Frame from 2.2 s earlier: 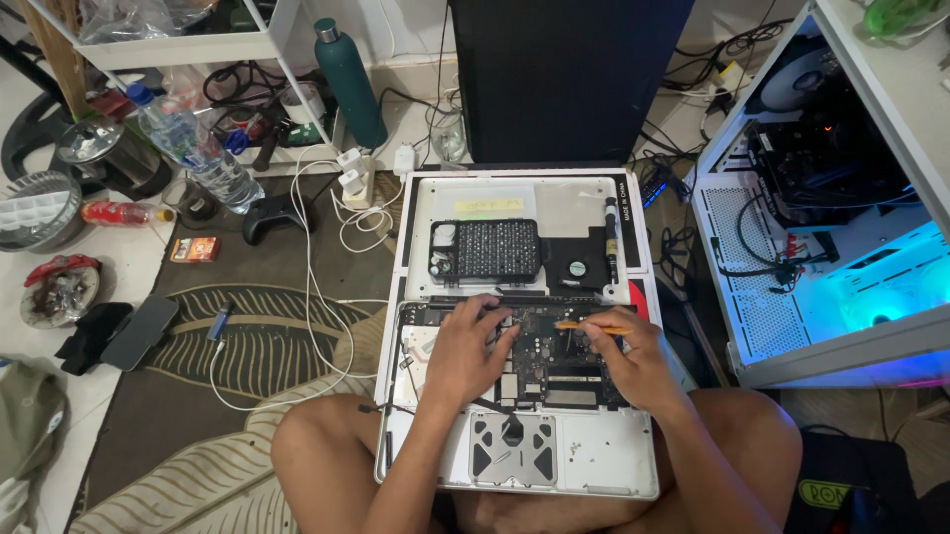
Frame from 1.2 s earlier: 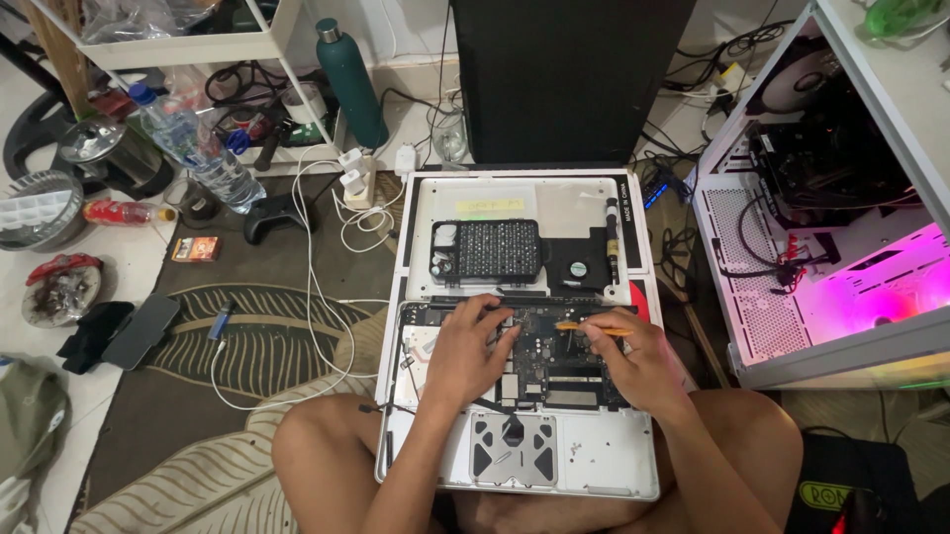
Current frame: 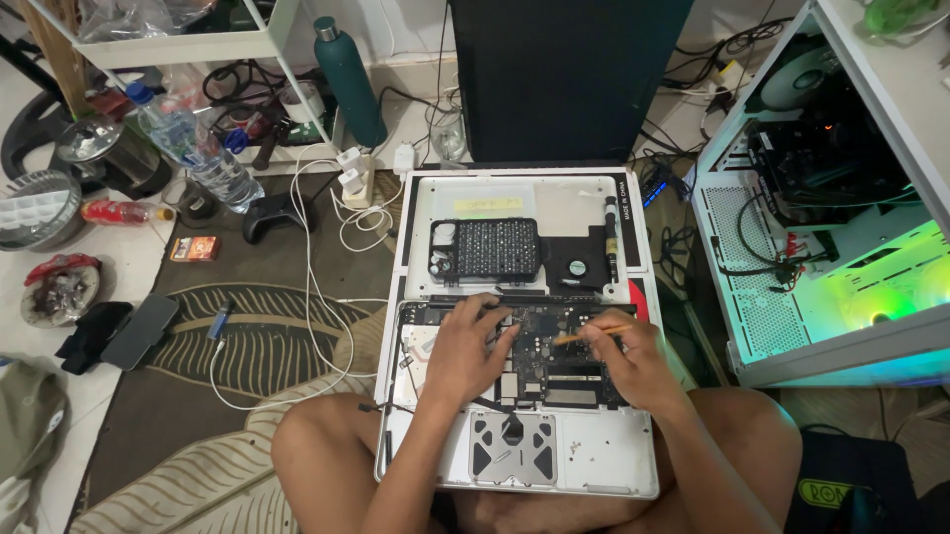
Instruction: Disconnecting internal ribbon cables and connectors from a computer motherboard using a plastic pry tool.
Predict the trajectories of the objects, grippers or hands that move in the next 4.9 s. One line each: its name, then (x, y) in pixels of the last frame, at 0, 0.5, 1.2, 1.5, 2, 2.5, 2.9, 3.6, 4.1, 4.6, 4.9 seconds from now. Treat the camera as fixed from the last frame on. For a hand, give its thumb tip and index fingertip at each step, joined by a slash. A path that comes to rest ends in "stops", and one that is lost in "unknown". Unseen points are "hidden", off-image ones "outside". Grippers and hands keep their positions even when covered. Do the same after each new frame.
small orange brush: (589, 335) (589, 337) (577, 336) (573, 340) (560, 348) (565, 353) (566, 340) (581, 330) (595, 326) (600, 325) (604, 328)
right hand: (589, 329)/(582, 343) (588, 331)/(579, 346) (581, 332)/(570, 342) (575, 336)/(566, 347) (556, 351)/(549, 359) (562, 355)/(559, 369) (562, 345)/(555, 351) (579, 330)/(570, 337) (590, 328)/(584, 340) (597, 323)/(587, 331) (602, 323)/(593, 335)

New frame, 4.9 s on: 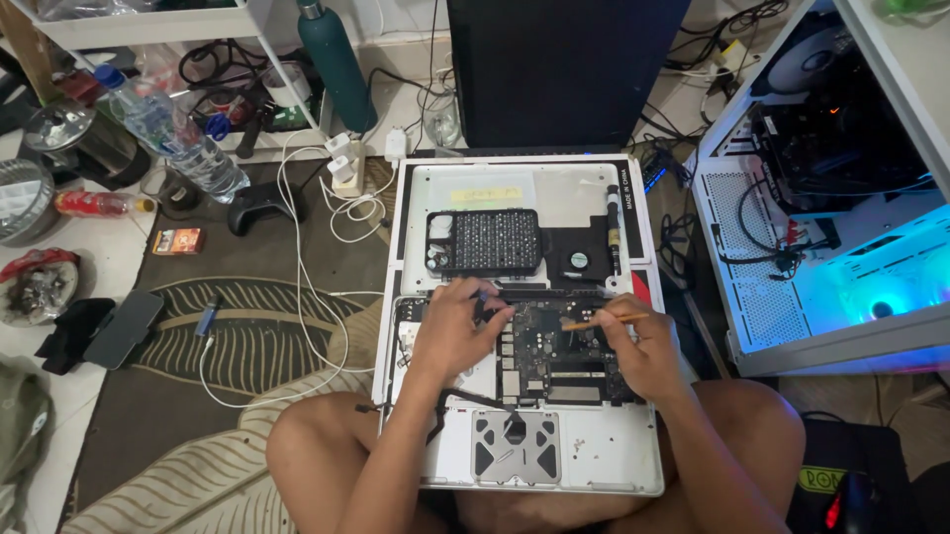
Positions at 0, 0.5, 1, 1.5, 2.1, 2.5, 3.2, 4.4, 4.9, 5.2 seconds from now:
small orange brush: (604, 320) (604, 323) (606, 319) (611, 316) (619, 311) (625, 308) (623, 305) (626, 291) (617, 280) (617, 278)
left hand: (507, 317)/(501, 314) (507, 316)/(503, 315) (503, 317)/(497, 317) (505, 319)/(500, 317) (506, 316)/(502, 316) (504, 318)/(500, 318) (514, 331)/(501, 318) (512, 328)/(499, 319) (512, 335)/(504, 316) (509, 346)/(508, 314)
right hand: (603, 316)/(593, 328) (604, 314)/(592, 326) (606, 312)/(596, 326) (610, 308)/(600, 320) (624, 301)/(609, 314) (625, 299)/(613, 308) (621, 303)/(611, 310) (619, 300)/(610, 290) (609, 292)/(602, 278) (609, 289)/(601, 275)

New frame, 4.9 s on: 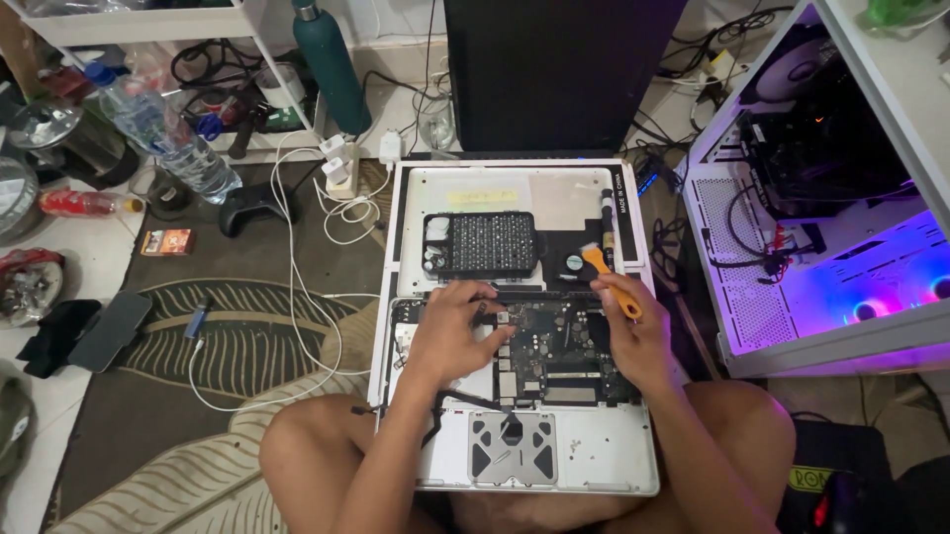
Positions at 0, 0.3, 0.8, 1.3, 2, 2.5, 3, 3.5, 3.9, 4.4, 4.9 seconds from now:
small orange brush: (612, 282) (612, 280) (620, 278) (620, 278) (624, 278) (631, 283) (642, 281) (650, 282) (639, 302) (675, 295) (692, 292)
left hand: (508, 336)/(500, 317) (505, 347)/(504, 315) (499, 356)/(511, 311) (490, 360)/(511, 313) (490, 361)/(512, 316) (489, 358)/(512, 314) (492, 358)/(513, 313) (512, 347)/(513, 318) (510, 338)/(511, 318) stops
right hand: (604, 293)/(596, 279) (604, 291)/(596, 277) (616, 287)/(605, 278) (615, 286)/(605, 278) (625, 283)/(612, 274) (636, 287)/(621, 277) (650, 285)/(634, 273) (652, 282)/(636, 280) (644, 289)/(624, 303) (683, 280)/(667, 295) (700, 277)/(680, 291)

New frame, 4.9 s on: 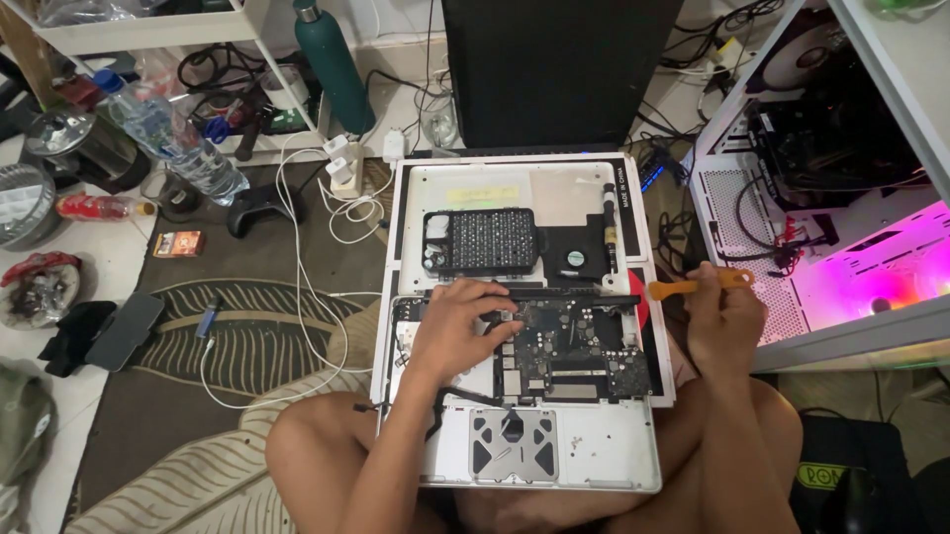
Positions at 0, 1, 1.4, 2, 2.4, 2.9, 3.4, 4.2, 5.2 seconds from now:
small orange brush: (698, 285) (608, 318) (586, 324) (569, 340) (564, 336) (567, 350) (577, 350) (593, 344) (590, 339)
right hand: (705, 270)/(686, 284) (607, 310)/(595, 323) (583, 325)/(574, 330) (567, 338)/(558, 347) (559, 343)/(552, 350) (561, 347)/(557, 361) (570, 342)/(565, 361) (585, 331)/(583, 353) (585, 331)/(580, 350)

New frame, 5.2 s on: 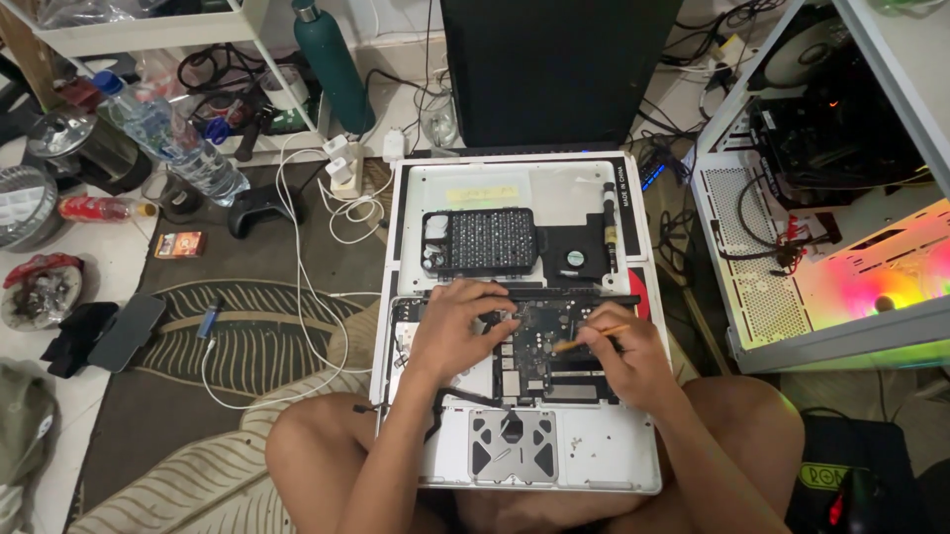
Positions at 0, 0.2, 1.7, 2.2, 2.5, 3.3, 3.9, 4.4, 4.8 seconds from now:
small orange brush: (589, 338) (587, 337) (586, 336) (574, 335) (572, 351) (550, 351) (554, 346) (580, 340) (602, 333)
right hand: (584, 330)/(579, 349) (583, 327)/(580, 345) (583, 327)/(576, 343) (575, 334)/(567, 348) (566, 342)/(562, 361) (548, 359)/(538, 360) (551, 353)/(543, 360) (576, 333)/(574, 350) (596, 323)/(591, 346)

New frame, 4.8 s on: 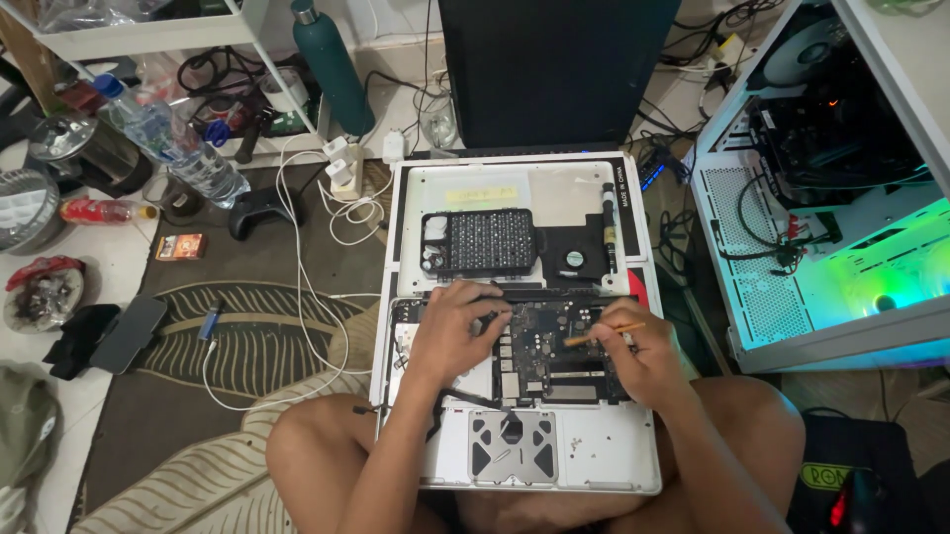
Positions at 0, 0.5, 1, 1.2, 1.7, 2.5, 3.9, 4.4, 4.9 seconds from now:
small orange brush: (603, 334) (616, 333) (626, 336) (628, 332) (626, 327) (661, 318) (638, 332) (654, 323) (658, 312)
right hand: (596, 323)/(592, 346) (606, 322)/(607, 348) (610, 323)/(613, 353) (618, 318)/(619, 343) (625, 311)/(619, 342) (659, 303)/(655, 330) (629, 317)/(626, 341) (653, 307)/(648, 335) (655, 298)/(655, 337)

